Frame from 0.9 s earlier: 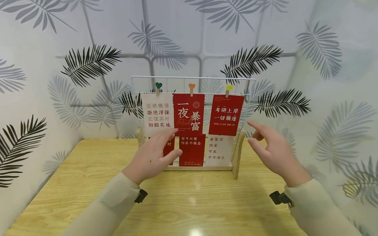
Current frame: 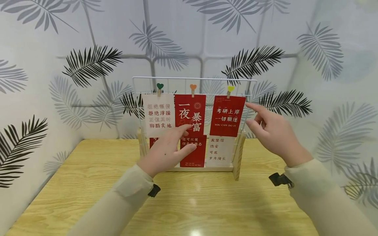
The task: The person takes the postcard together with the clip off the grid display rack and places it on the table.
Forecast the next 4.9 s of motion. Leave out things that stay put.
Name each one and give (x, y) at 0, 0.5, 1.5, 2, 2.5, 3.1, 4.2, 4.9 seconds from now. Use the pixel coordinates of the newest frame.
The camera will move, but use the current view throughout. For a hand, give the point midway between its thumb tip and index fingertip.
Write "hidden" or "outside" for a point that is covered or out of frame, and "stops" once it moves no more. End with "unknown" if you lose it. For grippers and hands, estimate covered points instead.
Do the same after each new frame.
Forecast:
left hand: (195, 134) (200, 130) (210, 124) (212, 122) (215, 119) stops
right hand: (241, 113) (236, 106) (229, 91) (227, 89) (226, 89) (226, 91) (227, 93) (227, 94)

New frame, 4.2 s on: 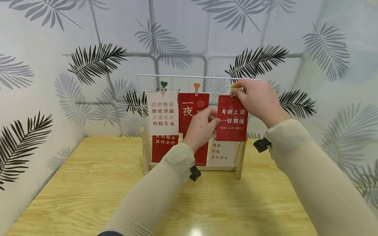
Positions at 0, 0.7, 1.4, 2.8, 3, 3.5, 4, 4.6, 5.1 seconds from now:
red postcard reading 考研上岸 / YOU CAN DO IT: (232, 118) (231, 118) (230, 120) (228, 129) (229, 131) (229, 136) (227, 141) (227, 150) (228, 158)
wooden clip with yellow heart: (233, 92) (232, 92) (234, 91) (244, 105) (245, 107) (248, 110) (251, 115) (254, 124) (257, 131)
left hand: (219, 118) (217, 118) (216, 118) (214, 128) (215, 129) (215, 134) (214, 139) (214, 146) (215, 154)
right hand: (231, 92) (231, 93) (232, 92) (242, 106) (243, 108) (245, 111) (248, 115) (250, 123) (253, 130)

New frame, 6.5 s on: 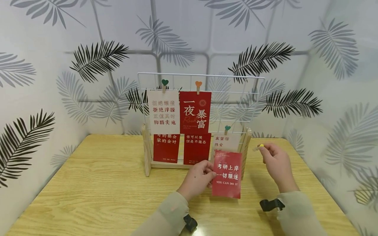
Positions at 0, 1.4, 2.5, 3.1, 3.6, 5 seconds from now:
red postcard reading 考研上岸 / YOU CAN DO IT: (227, 174) (228, 187) (227, 188) stops
wooden clip with yellow heart: (259, 147) (253, 161) (249, 167) (248, 168) stops
left hand: (215, 167) (217, 178) (215, 180) (215, 178) (215, 178) (217, 173)
right hand: (254, 144) (249, 156) (245, 165) (246, 162) (246, 160) (249, 150)

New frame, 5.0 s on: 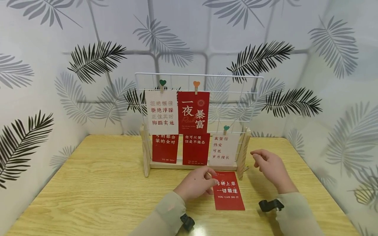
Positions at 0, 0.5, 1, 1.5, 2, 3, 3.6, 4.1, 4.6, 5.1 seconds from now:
left hand: (216, 173) (215, 170) (215, 168) (215, 166) (213, 163) (201, 150) (193, 141) (189, 135) (185, 129) (183, 123)
right hand: (248, 150) (249, 146) (245, 145) (238, 145) (232, 143) (222, 133) (216, 121) (211, 111) (207, 104) (203, 97)

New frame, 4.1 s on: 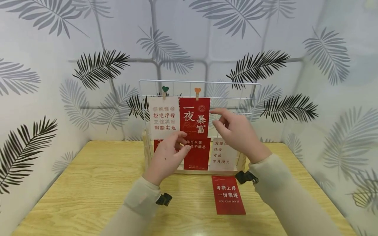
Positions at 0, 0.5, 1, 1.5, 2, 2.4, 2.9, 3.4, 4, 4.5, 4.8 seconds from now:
left hand: (190, 139) (186, 133) (184, 127) (184, 121) (183, 117) stops
right hand: (211, 116) (207, 109) (203, 102) (199, 95) (197, 93) (196, 92) (196, 93) (197, 93) (197, 93) (198, 95) (198, 96)

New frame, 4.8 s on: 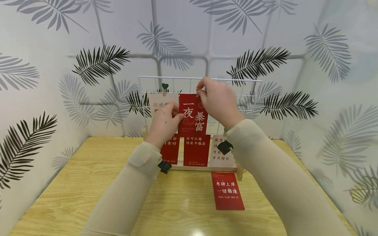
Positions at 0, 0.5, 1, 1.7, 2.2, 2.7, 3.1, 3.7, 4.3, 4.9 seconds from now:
red postcard reading 一夜暴富: (193, 115) (193, 115) (193, 115) (193, 120) (192, 126) (193, 131) (193, 136) (194, 142) (192, 148) (193, 154)
wooden clip with orange heart: (198, 92) (198, 93) (202, 93) (211, 99) (217, 104) (222, 111) (225, 116) (229, 123) (234, 130) (239, 138)
left hand: (184, 114) (184, 114) (184, 115) (184, 119) (183, 124) (183, 130) (184, 134) (184, 139) (182, 145) (183, 150)
right hand: (199, 92) (199, 92) (203, 92) (212, 98) (217, 103) (221, 110) (224, 114) (228, 120) (232, 128) (237, 134)

